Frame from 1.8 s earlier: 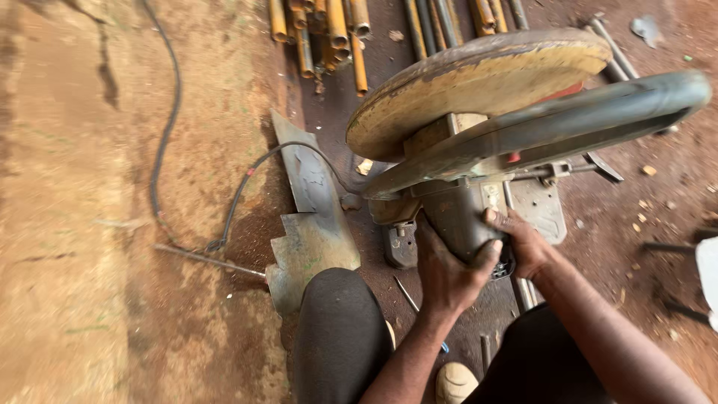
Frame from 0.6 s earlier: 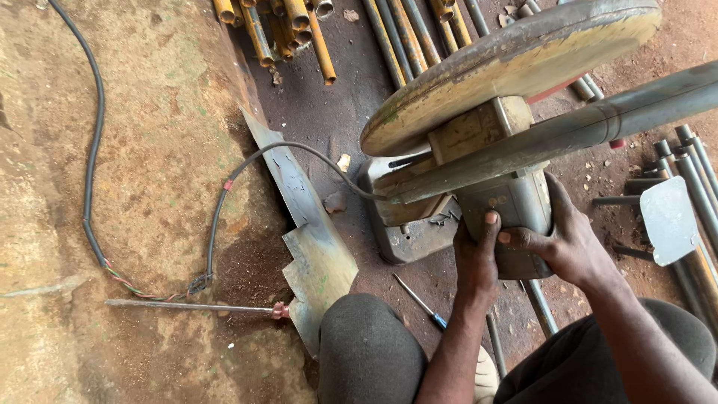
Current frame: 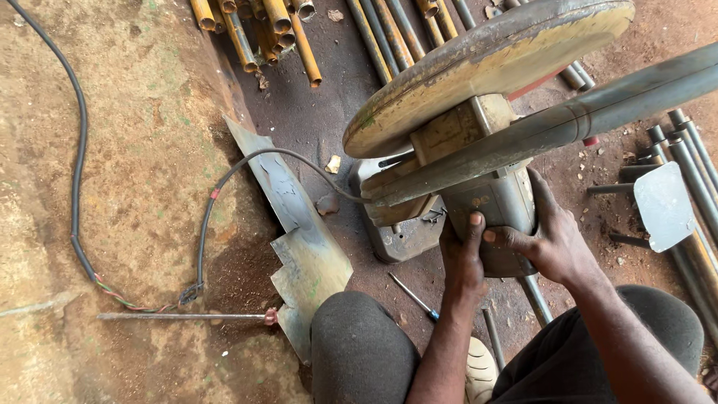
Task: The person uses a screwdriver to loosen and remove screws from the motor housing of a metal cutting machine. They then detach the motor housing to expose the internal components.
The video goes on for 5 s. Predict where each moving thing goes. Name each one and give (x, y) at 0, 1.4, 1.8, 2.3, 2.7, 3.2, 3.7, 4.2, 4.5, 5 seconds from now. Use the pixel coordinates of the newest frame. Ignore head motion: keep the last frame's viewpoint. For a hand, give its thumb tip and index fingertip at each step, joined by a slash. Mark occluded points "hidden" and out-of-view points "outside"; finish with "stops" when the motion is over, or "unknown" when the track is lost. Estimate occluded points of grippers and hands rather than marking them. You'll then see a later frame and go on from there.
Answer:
grey motor housing: (495, 219) (495, 220) (494, 228) (493, 233) (492, 235) (485, 232) (479, 244) (472, 236) (472, 238) (482, 236)
left hand: (471, 222)/(465, 202) (469, 224)/(471, 208) (473, 228)/(466, 213) (470, 235)/(467, 217) (464, 239)/(469, 218) (457, 244)/(464, 220) (425, 249)/(453, 228) (425, 247)/(447, 225) (421, 249)/(449, 226) (445, 261)/(459, 229)
right hand: (492, 235)/(534, 167) (496, 236)/(538, 173) (497, 247)/(532, 179) (501, 253)/(535, 186) (490, 258)/(536, 191) (485, 267)/(534, 197) (535, 253)/(515, 218) (523, 263)/(511, 216) (525, 266)/(509, 220) (527, 253)/(512, 210)

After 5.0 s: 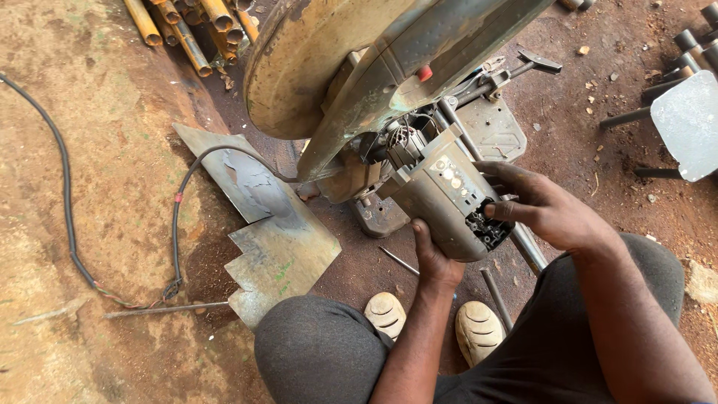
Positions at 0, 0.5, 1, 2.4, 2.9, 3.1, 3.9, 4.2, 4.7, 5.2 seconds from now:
grey motor housing: (450, 199) (445, 208) (459, 205) (460, 213) (451, 214) (450, 215) (447, 210) (438, 215) (436, 210) (431, 210)
left hand: (413, 229)/(439, 193) (417, 229)/(441, 198) (425, 229)/(456, 199) (414, 237)/(451, 208) (378, 197)/(377, 168) (378, 193)/(399, 181) (382, 189)/(387, 174) (375, 206)/(419, 182) (378, 205)/(411, 183) (374, 211)/(408, 184)
right hand: (487, 210)/(476, 167) (484, 218)/(479, 183) (499, 220)/(498, 196) (456, 307)/(534, 196) (446, 275)/(510, 220) (445, 278)/(510, 222) (428, 260)/(503, 216) (417, 270)/(494, 230) (436, 270)/(490, 217) (419, 291)/(434, 295)

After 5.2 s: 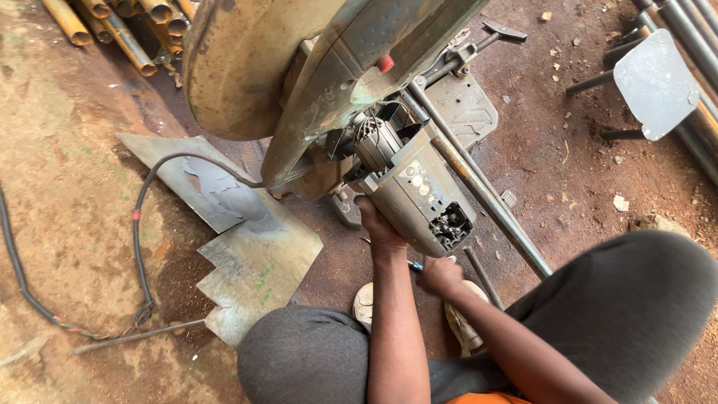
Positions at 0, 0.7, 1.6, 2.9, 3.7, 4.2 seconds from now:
grey motor housing: (418, 194) (406, 183) (399, 186) (384, 197) stops
blue-handled screwdriver: (411, 265) (446, 266) (583, 238) (576, 216) (581, 243) (564, 226)
left hand: (357, 203)/(392, 168) (382, 201)/(372, 170) (364, 183)/(367, 163) (358, 194)/(350, 177) stops
right hand: (420, 273)/(435, 275) (468, 284)/(471, 280) (598, 272)/(593, 243) (603, 246)/(591, 221) (611, 287)/(598, 265) (598, 254)/(579, 225)

